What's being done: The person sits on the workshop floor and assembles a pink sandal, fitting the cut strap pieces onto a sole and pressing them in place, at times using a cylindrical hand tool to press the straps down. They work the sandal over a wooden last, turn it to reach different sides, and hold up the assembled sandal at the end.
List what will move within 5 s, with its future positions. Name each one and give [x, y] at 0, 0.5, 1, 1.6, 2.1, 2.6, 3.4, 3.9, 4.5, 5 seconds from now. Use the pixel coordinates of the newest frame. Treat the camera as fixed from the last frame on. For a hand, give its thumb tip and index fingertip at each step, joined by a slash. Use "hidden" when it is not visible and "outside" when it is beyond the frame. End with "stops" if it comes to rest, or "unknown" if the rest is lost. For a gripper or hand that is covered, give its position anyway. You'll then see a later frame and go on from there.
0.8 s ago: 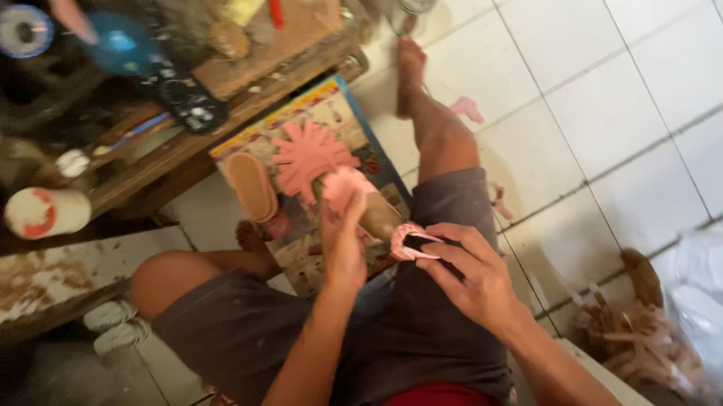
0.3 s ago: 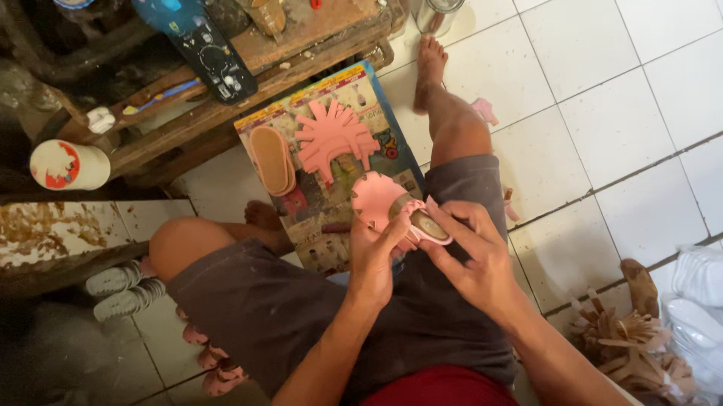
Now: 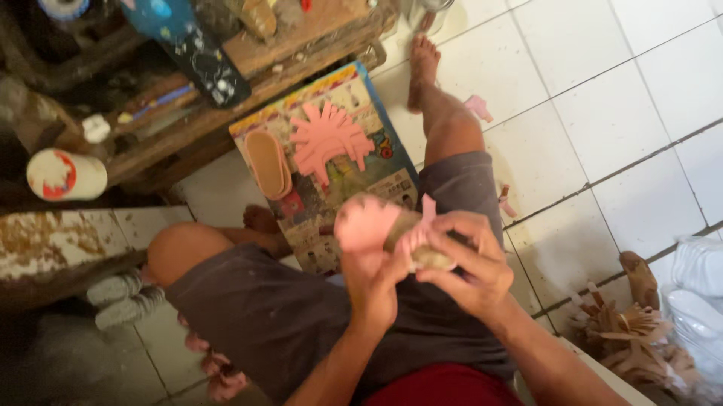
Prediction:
pink sandal on wooden last: [390, 231] [381, 247] [378, 250] [383, 195] [350, 197] [254, 291] [260, 293] [284, 296] [297, 297] [309, 271]
pink braided ankle strap: [425, 242] [416, 255] [410, 254] [406, 213] [342, 235] [239, 277] [241, 282] hidden hidden [297, 291]
left hand: [402, 253]/[379, 213] [390, 267]/[383, 230] [383, 268]/[375, 232] [402, 233]/[389, 224] [336, 249]/[319, 242] [258, 290]/[240, 295] [259, 292]/[249, 294] [280, 330]/[260, 317] [291, 334]/[269, 331] [285, 317]/[282, 319]
right hand: [417, 272]/[429, 231] [413, 286]/[421, 243] [408, 284]/[412, 241] [429, 214]/[415, 196] [382, 245]/[385, 231] [256, 286]/[245, 280] [253, 285]/[248, 277] [286, 322]/[267, 278] [281, 287]/[271, 281] [296, 255]/[278, 227]

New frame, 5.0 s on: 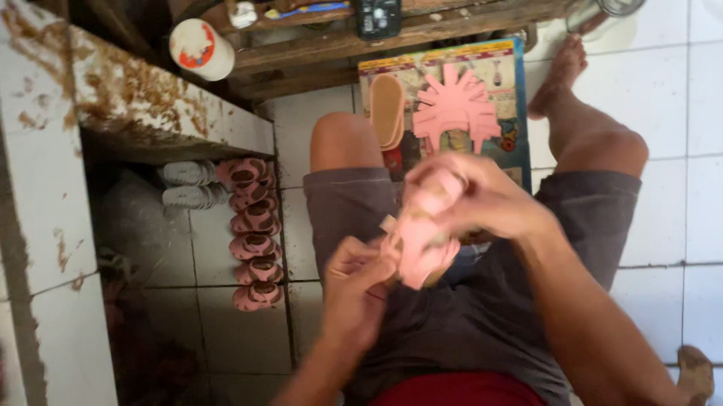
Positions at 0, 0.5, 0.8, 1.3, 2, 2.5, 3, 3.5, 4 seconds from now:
pink sandal on wooden last: [425, 228] [423, 206] [432, 212] [418, 232] [369, 237] [360, 245] [354, 246] [394, 206] [433, 201]
pink braided ankle strap: [404, 242] [426, 195] [432, 219] [411, 269] hidden hidden hidden [361, 213] [405, 221]
left hand: [383, 262]/[377, 263] [375, 244]/[428, 221] [381, 245]/[435, 231] [381, 250]/[424, 249] [363, 256]/[348, 248] [365, 262]/[341, 258] [361, 264]/[336, 259] [389, 248]/[351, 242] [417, 244]/[401, 169]
right hand: [421, 207]/[406, 172] [405, 162]/[398, 173] [419, 170]/[410, 180] [416, 219]/[439, 186] [361, 225]/[353, 214] [378, 242]/[353, 232] [367, 252]/[352, 235] [439, 234]/[438, 183] [453, 234]/[432, 189]

